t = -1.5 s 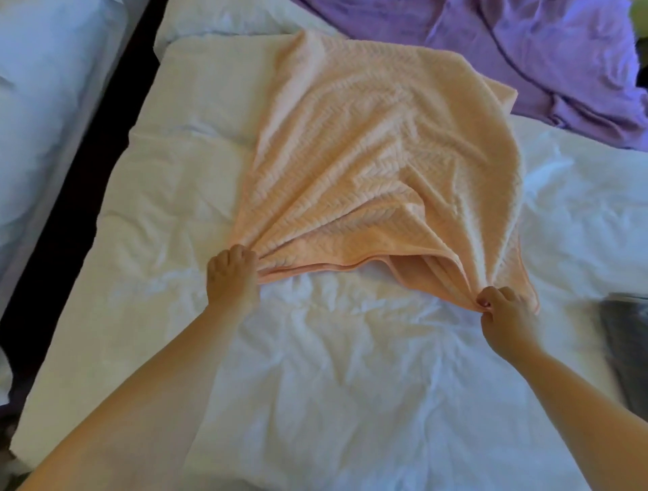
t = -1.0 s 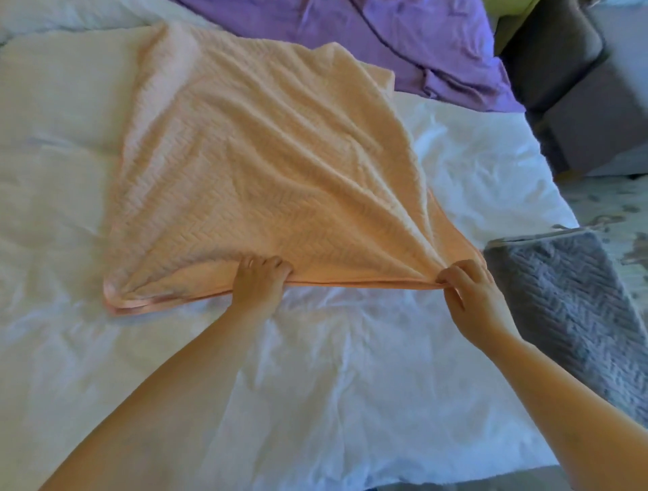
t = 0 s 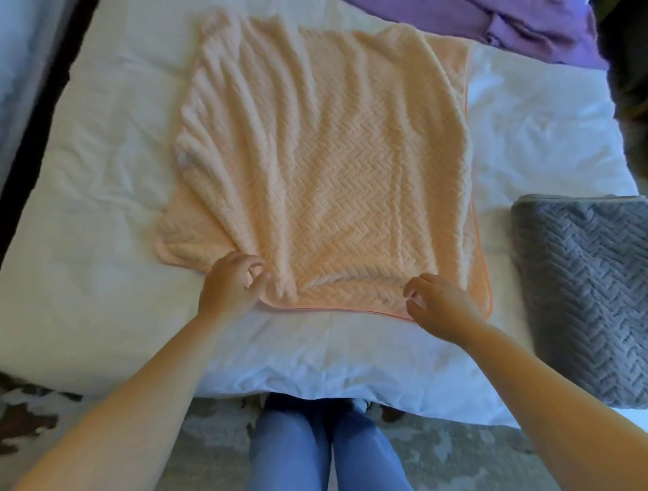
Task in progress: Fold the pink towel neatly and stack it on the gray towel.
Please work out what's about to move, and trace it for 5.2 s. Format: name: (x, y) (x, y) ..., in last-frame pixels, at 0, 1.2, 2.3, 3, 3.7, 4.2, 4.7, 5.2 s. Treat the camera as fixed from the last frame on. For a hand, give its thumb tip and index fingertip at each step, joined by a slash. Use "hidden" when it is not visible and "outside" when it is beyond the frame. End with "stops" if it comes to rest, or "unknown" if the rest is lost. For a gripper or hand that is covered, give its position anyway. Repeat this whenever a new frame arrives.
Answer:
pink towel: (329, 167) (265, 164) (327, 151) (343, 99) (342, 89) (349, 137) (323, 141) (301, 132)
left hand: (267, 275)/(262, 266) (132, 256)/(118, 238) (394, 231)/(391, 212) (397, 95)/(394, 73) (406, 76)/(402, 59) (361, 86)/(355, 69) (227, 88)/(207, 74) outside/(207, 18)
right hand: (406, 299)/(403, 295) (228, 274)/(240, 269) (477, 265)/(489, 265) (464, 63)/(462, 77) (466, 39)/(462, 37) (473, 77)/(477, 80) (331, 68)/(337, 49) (265, 54)/(274, 48)

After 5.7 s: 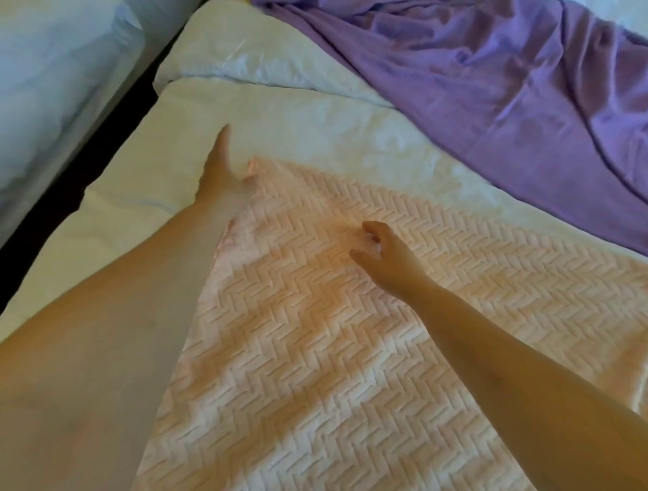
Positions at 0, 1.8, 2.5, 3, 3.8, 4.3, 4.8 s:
pink towel: (380, 364) (548, 452) outside outside outside outside outside
left hand: (258, 170)/(227, 131) outside outside outside outside outside outside
right hand: (351, 247)/(364, 218) (634, 406)/(622, 417) outside outside outside outside outside

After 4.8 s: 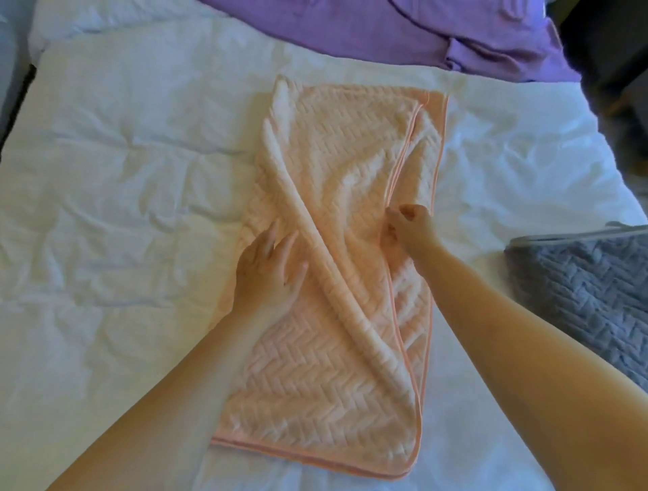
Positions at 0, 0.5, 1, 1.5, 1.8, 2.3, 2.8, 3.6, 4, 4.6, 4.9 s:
pink towel: (339, 263) (350, 228) (356, 208) (359, 205) (361, 217) (349, 239) (331, 260) (328, 278) (333, 280) (334, 284) (332, 296)
left hand: (303, 260)/(294, 231) (344, 178)/(335, 160) (357, 168)/(349, 146) (352, 181)/(344, 161) (326, 216)/(317, 196) (262, 305)/(243, 313) (236, 352)/(221, 355) (328, 490)/(328, 448) (363, 478)/(370, 450) (342, 473)/(354, 461) (348, 428)/(354, 415)
right hand: (388, 206)/(389, 216) (395, 122)/(400, 129) (430, 105)/(432, 117) (421, 140)/(417, 154) (439, 186)/(439, 199) (402, 318)/(409, 317) (412, 382)/(413, 396) (431, 436)/(434, 437) (411, 444)/(425, 459) (414, 460)/(429, 460) (440, 422)/(441, 430)

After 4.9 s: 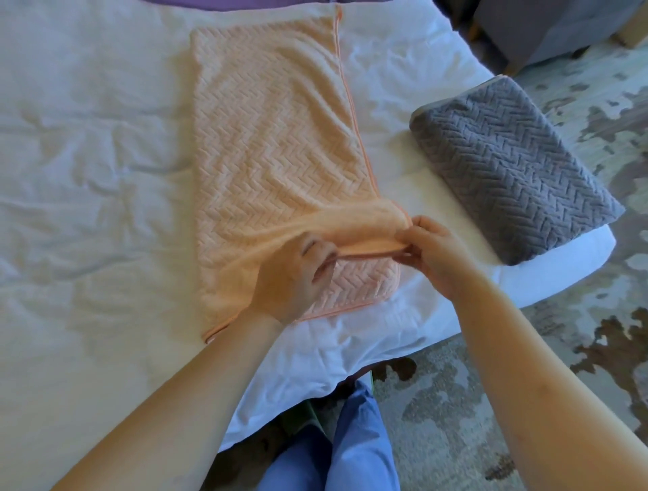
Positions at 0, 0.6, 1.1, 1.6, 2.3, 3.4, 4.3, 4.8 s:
pink towel: (283, 162) (279, 167) (273, 170) (274, 123) (282, 104) (273, 117) (271, 119) (267, 118)
left hand: (329, 263)/(331, 253) (185, 348)/(195, 321) (190, 326)/(192, 310) (175, 159)/(177, 156) (235, 116)/(226, 88) (204, 223)/(203, 220) (135, 102)/(154, 114) (195, 75)/(169, 67)
right hand: (394, 235)/(395, 235) (388, 268)/(405, 262) (395, 274)/(388, 269) (376, 152)/(373, 159) (339, 101)/(345, 88) (362, 200)/(368, 194) (372, 76)/(368, 90) (331, 71)/(334, 68)

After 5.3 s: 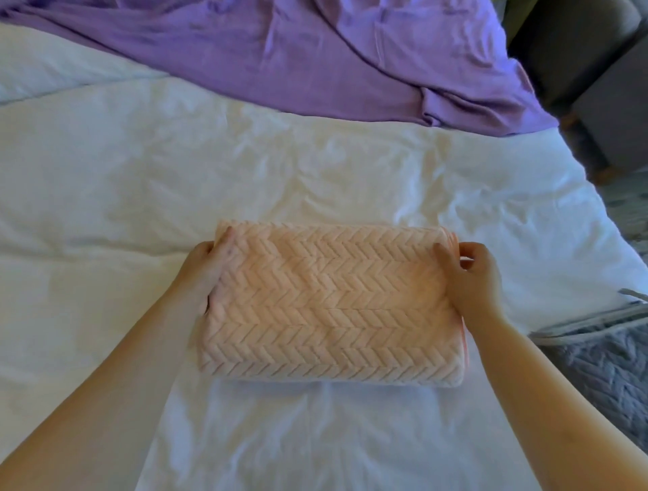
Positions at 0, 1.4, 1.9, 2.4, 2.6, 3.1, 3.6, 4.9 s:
pink towel: (334, 302) (334, 320) (332, 365) (334, 358) (334, 370) outside outside outside
left hand: (230, 227)/(235, 246) (223, 333)/(222, 339) (291, 357)/(282, 310) (240, 357)/(233, 367) (230, 358)/(221, 359) (374, 436)/(345, 394) outside/(603, 469) outside
right hand: (440, 241)/(449, 247) (437, 335)/(448, 344) (374, 365)/(387, 320) (418, 347)/(440, 340) (428, 363)/(439, 357) outside outside outside

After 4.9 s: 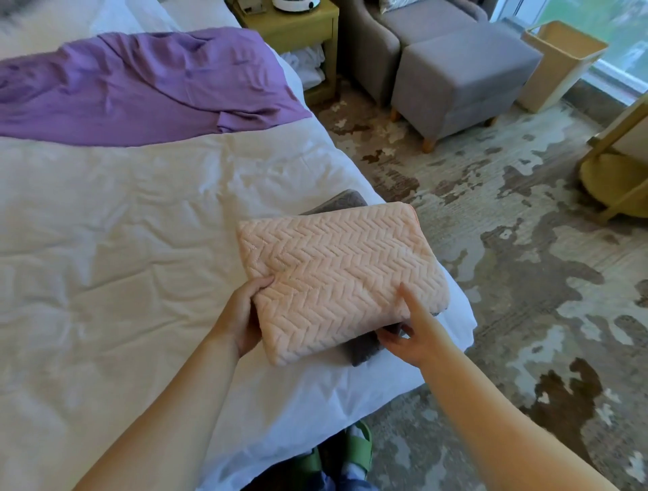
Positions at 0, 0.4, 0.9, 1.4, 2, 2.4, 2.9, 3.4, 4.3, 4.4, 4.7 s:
pink towel: (339, 278) (357, 281) (371, 261) (357, 258) (363, 255) (372, 253) (375, 267) (367, 259) (370, 267) (367, 269) (367, 276)
left hand: (277, 279)/(294, 279) (229, 239)/(285, 253) (321, 238)/(331, 253) (329, 266)/(312, 266) (364, 312)/(338, 314) (358, 299)/(361, 307) (344, 314)/(310, 313) (367, 285)/(344, 260) (310, 203)/(289, 192) (302, 202)/(292, 211) (297, 212)/(288, 217)
right hand: (393, 283)/(395, 302) (404, 275)/(443, 275) (400, 221)/(407, 197) (383, 226)/(395, 230) (427, 284)/(418, 256) (460, 284)/(454, 278) (455, 291)/(449, 258) (405, 267)/(398, 239) (335, 192)/(334, 172) (333, 197)/(330, 180) (332, 204)/(330, 188)

